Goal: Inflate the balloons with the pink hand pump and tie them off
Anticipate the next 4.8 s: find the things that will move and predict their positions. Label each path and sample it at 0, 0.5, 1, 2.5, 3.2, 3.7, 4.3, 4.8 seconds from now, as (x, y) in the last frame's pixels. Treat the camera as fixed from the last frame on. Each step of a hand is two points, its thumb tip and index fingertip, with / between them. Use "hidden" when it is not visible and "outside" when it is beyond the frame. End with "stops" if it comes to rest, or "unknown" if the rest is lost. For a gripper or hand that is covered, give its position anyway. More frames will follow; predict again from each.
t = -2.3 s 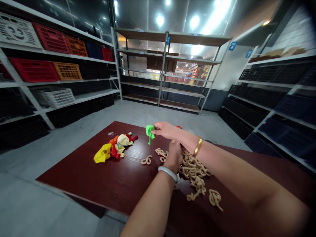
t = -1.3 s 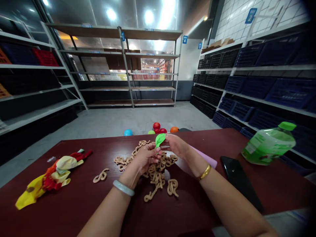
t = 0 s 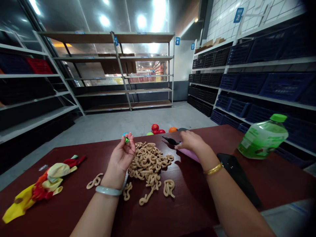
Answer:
green balloon: (127, 140) (122, 142) (123, 142) (129, 139) (127, 138) (123, 140) (118, 139) (117, 138)
pink hand pump with black nozzle: (187, 151) (160, 148) (157, 150) stops
left hand: (126, 138)/(126, 136) (121, 139)/(121, 137) (127, 138)/(128, 137) (136, 138)/(137, 138) (134, 136)/(140, 135) (127, 136)/(132, 133) (121, 137)/(124, 130) (119, 137)/(123, 130)
right hand: (175, 148)/(179, 139) (158, 152)/(160, 144) (155, 157)/(159, 149) (156, 156)/(158, 148) (153, 156)/(157, 149) stops

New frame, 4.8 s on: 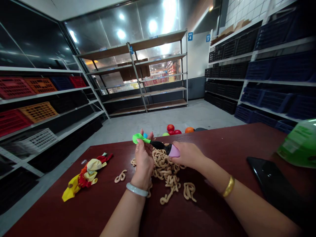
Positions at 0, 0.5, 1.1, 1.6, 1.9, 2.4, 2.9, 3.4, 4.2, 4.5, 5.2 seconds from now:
green balloon: (137, 138) (143, 141) (144, 143) (112, 139) (115, 136) (116, 139) (119, 142) (105, 143) (124, 142) (99, 145) (121, 140)
pink hand pump with black nozzle: (174, 151) (174, 150) (174, 151) (170, 150) (168, 154) (166, 154) (173, 153) (174, 152) (170, 153) (172, 151) (169, 153)
left hand: (139, 137)/(141, 131) (148, 137)/(150, 136) (153, 139)/(156, 140) (125, 138)/(127, 140) (130, 136)/(133, 140) (133, 137)/(134, 141) (136, 138)/(138, 143) (124, 137)/(126, 141) (146, 139)/(147, 143) (124, 137)/(125, 141) (143, 138)/(143, 143)
right hand: (171, 158)/(174, 151) (171, 157)/(174, 149) (171, 157)/(174, 149) (175, 157)/(175, 149) (170, 163)/(168, 148) (168, 164)/(167, 149) (176, 162)/(178, 153) (177, 163)/(176, 152) (171, 159)/(173, 149) (175, 159)/(177, 149) (169, 160)/(170, 148)

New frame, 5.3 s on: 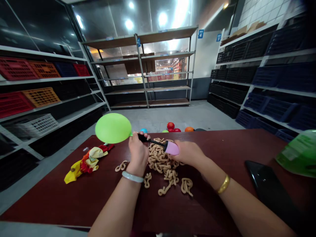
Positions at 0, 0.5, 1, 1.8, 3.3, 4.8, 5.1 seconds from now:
green balloon: (114, 128) (126, 132) (109, 134) (120, 130) (118, 130) (107, 132) (117, 133)
pink hand pump with black nozzle: (172, 148) (174, 149) (175, 148) (172, 150) (175, 150) (180, 150) (180, 151)
left hand: (137, 130)/(138, 134) (148, 133)/(149, 138) (132, 130)/(133, 133) (143, 131)/(145, 136) (143, 133)/(145, 138) (132, 130)/(133, 134) (145, 134)/(145, 137)
right hand: (170, 155)/(174, 145) (174, 155)/(177, 148) (175, 156)/(178, 148) (171, 157)/(172, 146) (174, 158)/(178, 150) (179, 160)/(180, 152) (179, 161)/(181, 154)

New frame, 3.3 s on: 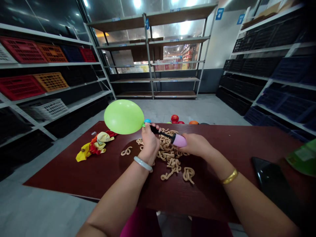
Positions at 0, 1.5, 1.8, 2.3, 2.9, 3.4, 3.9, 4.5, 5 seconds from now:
green balloon: (124, 117) (113, 118) (123, 120) (114, 116) (118, 115) (123, 122) (131, 113) (131, 107) (151, 104)
pink hand pump with black nozzle: (179, 141) (184, 140) (184, 142) (176, 139) (180, 140) (176, 138) (177, 140) (197, 134) (201, 133)
left hand: (149, 121)/(150, 126) (137, 118)/(138, 122) (150, 122)/(150, 126) (149, 119)/(149, 124) (147, 120)/(147, 124) (157, 123)/(157, 127) (155, 124)/(156, 125) (150, 122)/(149, 124) (157, 125)/(156, 131)
right hand: (178, 148)/(182, 141) (183, 150)/(183, 143) (182, 152)/(185, 145) (174, 147)/(176, 137) (179, 148)/(183, 141) (174, 147)/(171, 130) (176, 145)/(169, 132) (196, 138)/(193, 129) (196, 136)/(199, 128)

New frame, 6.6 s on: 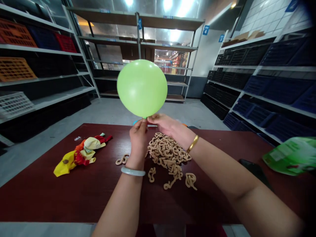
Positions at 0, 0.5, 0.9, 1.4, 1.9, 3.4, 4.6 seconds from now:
green balloon: (142, 88) (125, 107) (149, 108) (153, 112) (155, 112) (142, 104) (178, 116)
tan curly balloon tie: hidden hidden (157, 125) hidden hidden hidden (174, 141)

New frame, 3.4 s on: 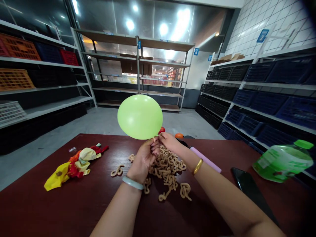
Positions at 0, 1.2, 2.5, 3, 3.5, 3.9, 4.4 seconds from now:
green balloon: (140, 117) (172, 127) (169, 125) (168, 123) (167, 123) (168, 126) (170, 123)
left hand: (158, 139)/(155, 141) (170, 145)/(171, 147) (170, 144)/(172, 144) (170, 145)/(171, 145) (170, 145)/(172, 146) (169, 147)/(170, 150) (169, 143)/(170, 144)

